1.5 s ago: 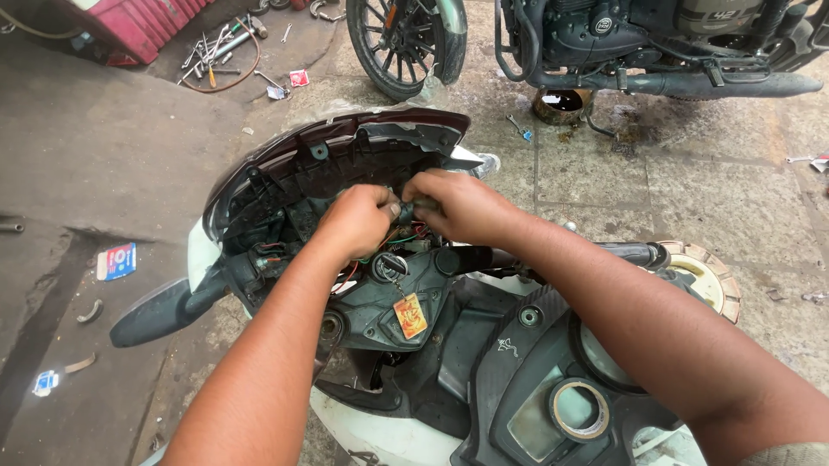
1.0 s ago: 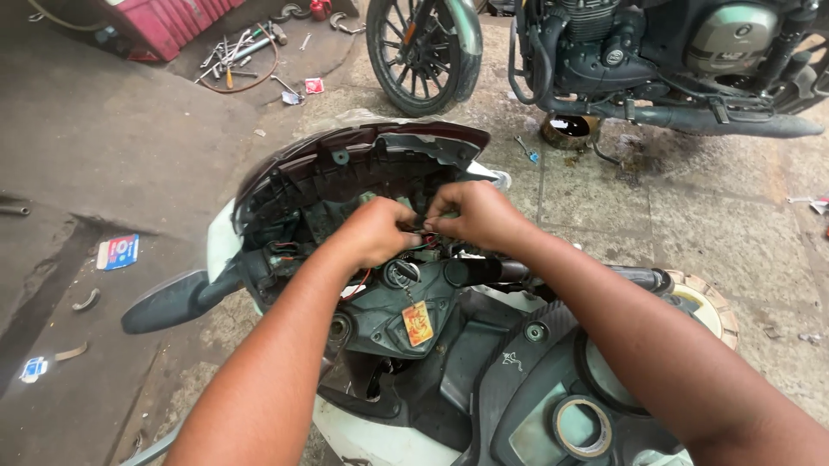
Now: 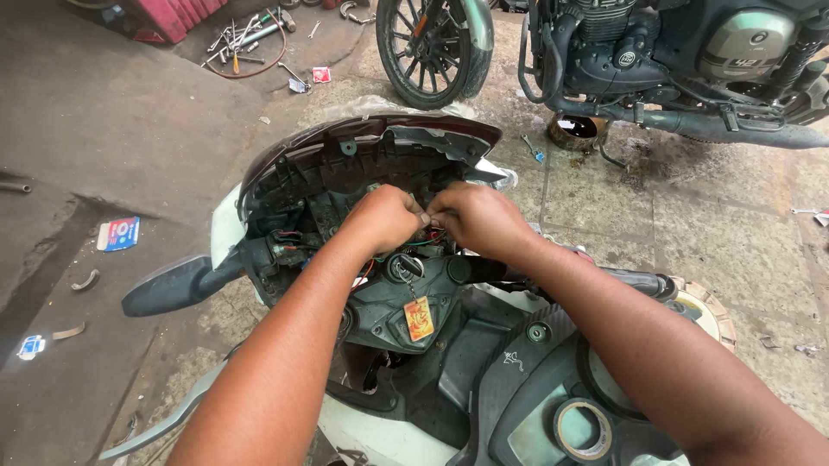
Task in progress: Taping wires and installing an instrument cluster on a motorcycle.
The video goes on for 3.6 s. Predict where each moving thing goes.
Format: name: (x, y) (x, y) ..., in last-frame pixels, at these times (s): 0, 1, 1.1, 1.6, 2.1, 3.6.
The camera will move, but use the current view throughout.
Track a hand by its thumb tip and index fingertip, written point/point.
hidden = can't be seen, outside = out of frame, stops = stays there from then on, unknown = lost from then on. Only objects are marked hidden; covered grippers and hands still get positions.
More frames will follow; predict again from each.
bundle of coloured wires: (429, 230) (426, 236) (426, 236) (428, 237) (429, 240) (400, 233)
left hand: (428, 223)/(421, 219) (421, 222)/(417, 219) (420, 221)/(419, 216) (427, 227)/(421, 227) (430, 235)/(421, 226) (362, 281)/(384, 196)
right hand: (435, 224)/(436, 215) (434, 223)/(434, 215) (434, 223)/(436, 214) (433, 224)/(438, 214) (439, 225)/(440, 214) (500, 380)/(503, 341)

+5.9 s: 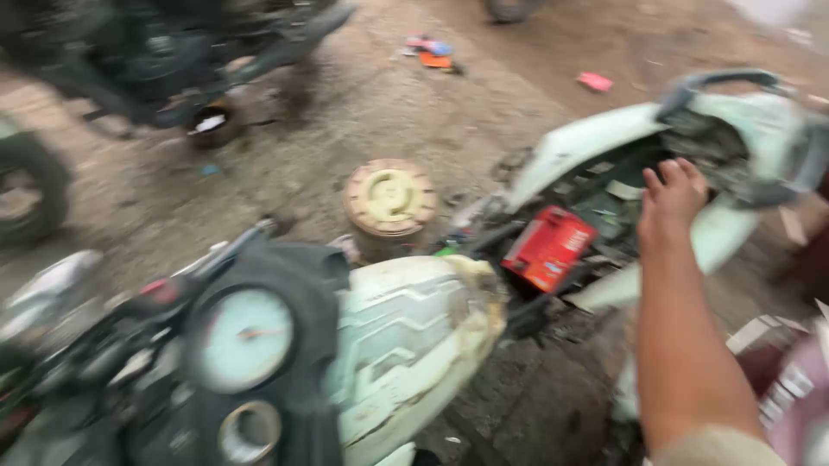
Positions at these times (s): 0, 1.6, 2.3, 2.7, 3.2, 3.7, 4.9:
black instrument cluster: (246, 382) (347, 357) (341, 384) outside (51, 369) (80, 396) (47, 367)
roll of black tape: (250, 431) (622, 273) (574, 327) hidden hidden hidden hidden
left hand: (103, 456)/(60, 410) (322, 452)/(313, 432) (307, 458)/(316, 427) outside outside outside/(21, 462) outside/(36, 453)
right hand: (674, 167)/(681, 161) (607, 258)/(618, 244) unknown

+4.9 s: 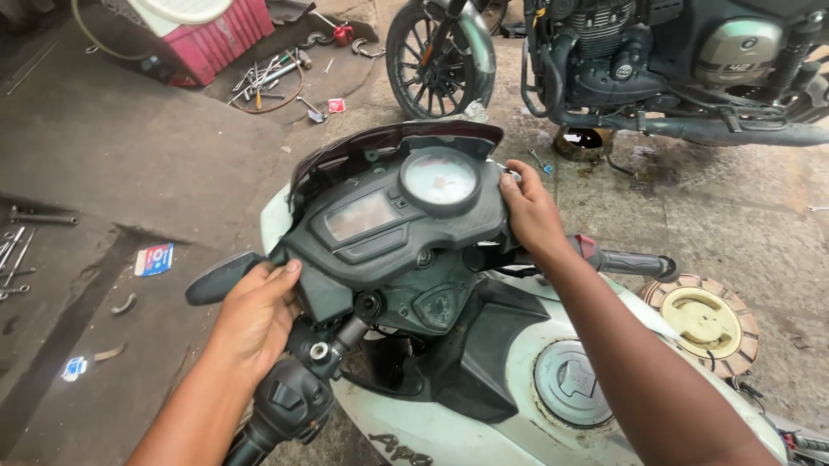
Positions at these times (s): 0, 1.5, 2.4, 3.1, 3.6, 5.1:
black instrument cluster: (395, 217) (410, 213) (418, 211) (447, 234) (414, 223) (394, 221)
left hand: (295, 264)/(305, 256) (299, 253)/(301, 266) (310, 257)/(321, 283) (309, 268)/(343, 281) (325, 267)/(333, 276) (294, 259)/(317, 269)
right hand: (505, 176)/(506, 164) (514, 164)/(508, 173) (527, 158)/(533, 143) (552, 170)/(544, 161) (507, 166)/(513, 164) (505, 203)/(518, 176)

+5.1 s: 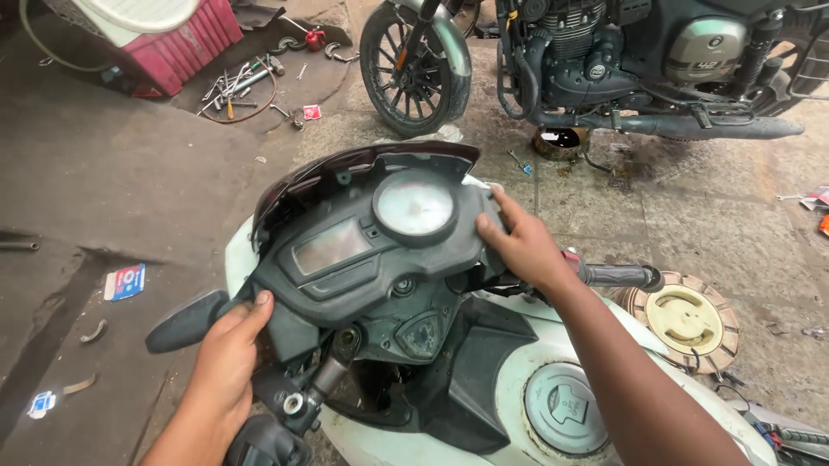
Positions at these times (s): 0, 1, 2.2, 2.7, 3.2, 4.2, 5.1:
black instrument cluster: (369, 246) (367, 241) (365, 238) (368, 244) (373, 240) (394, 253) (387, 234)
left hand: (264, 295)/(290, 302) (285, 303)/(298, 296) (295, 306)/(295, 288) (303, 308)/(294, 299) (375, 246)/(357, 244) (418, 277)/(406, 259) (409, 293)/(384, 262)
right hand: (482, 221)/(493, 191) (462, 257)/(482, 192) (478, 244)/(477, 197) (478, 224)/(478, 198) (485, 221)/(481, 195) (499, 218)/(492, 192) (492, 210)/(496, 165)

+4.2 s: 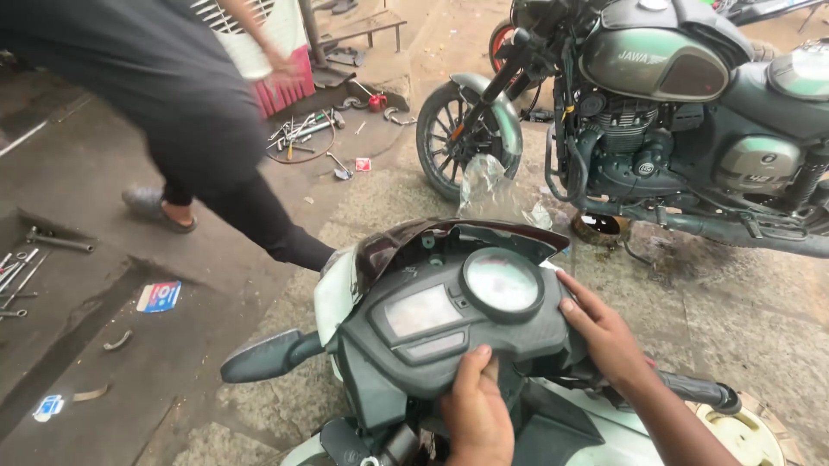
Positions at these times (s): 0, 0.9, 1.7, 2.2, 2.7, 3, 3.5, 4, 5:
black instrument cluster: (456, 317) (455, 298) (458, 302) (465, 304) (479, 304) (512, 302) (489, 324) (450, 311) (434, 311)
left hand: (484, 349)/(470, 327) (474, 365)/(449, 326) (334, 431)/(322, 368) (360, 360)/(359, 356) (364, 350)/(372, 369) (378, 351)/(371, 382) (359, 349)/(370, 387) (350, 344)/(360, 366) (326, 336)/(351, 343)
right hand: (567, 301)/(559, 273) (561, 293)/(568, 248) (565, 284)/(563, 257) (580, 280)/(576, 259) (590, 270)/(582, 258) (641, 264)/(628, 251) (600, 277)/(587, 274) (547, 261)/(544, 260) (557, 278)/(560, 275)

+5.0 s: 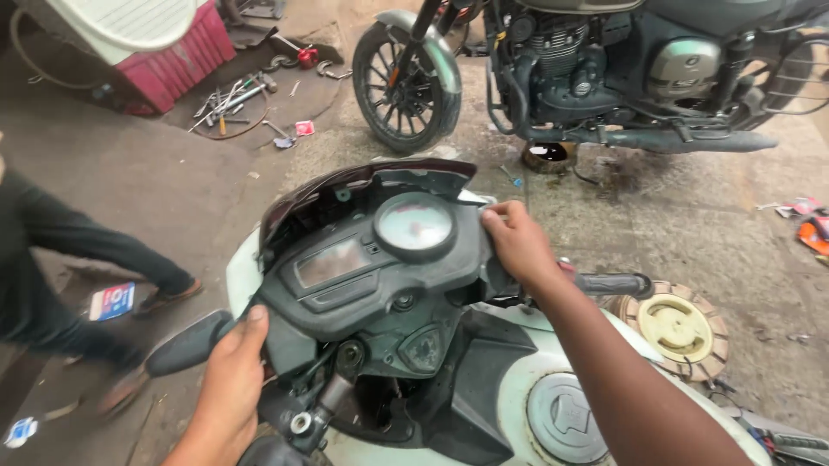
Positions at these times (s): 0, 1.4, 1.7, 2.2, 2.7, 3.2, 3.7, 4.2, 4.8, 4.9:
black instrument cluster: (369, 265) (361, 262) (372, 266) (368, 267) (384, 256) (390, 255) (393, 245) (386, 259) (380, 275) (383, 266)
left hand: (258, 309)/(290, 312) (330, 359)/(318, 339) (441, 272)/(430, 265) (453, 290)/(422, 269) (456, 274)/(424, 261) (460, 262)/(431, 254) (457, 251)/(432, 241) (461, 272)/(429, 253) (457, 295)/(427, 274) (456, 286)/(423, 269)
right hand: (487, 211)/(492, 209) (478, 203)/(489, 208) (483, 209)/(487, 208) (495, 221)/(470, 195) (490, 218)/(473, 194) stops

